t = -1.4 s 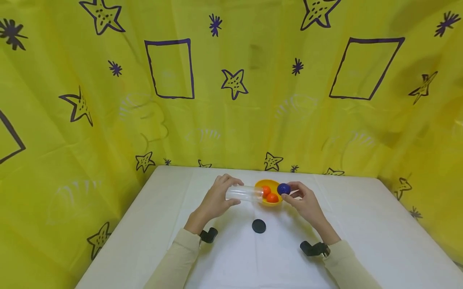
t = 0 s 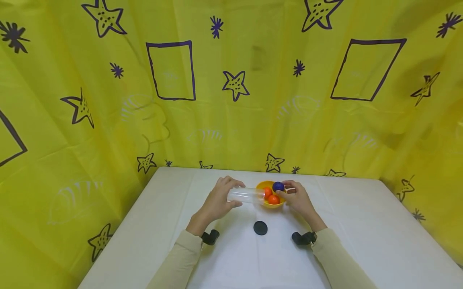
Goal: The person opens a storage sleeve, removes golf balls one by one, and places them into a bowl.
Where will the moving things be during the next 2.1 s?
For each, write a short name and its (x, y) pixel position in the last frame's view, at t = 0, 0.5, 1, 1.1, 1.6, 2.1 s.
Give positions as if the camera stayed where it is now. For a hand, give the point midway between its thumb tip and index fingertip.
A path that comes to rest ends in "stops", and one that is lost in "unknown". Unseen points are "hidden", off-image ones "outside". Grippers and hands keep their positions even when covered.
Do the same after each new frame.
right hand: (282, 188) (283, 188) (286, 188) (286, 188) (288, 195) (294, 197)

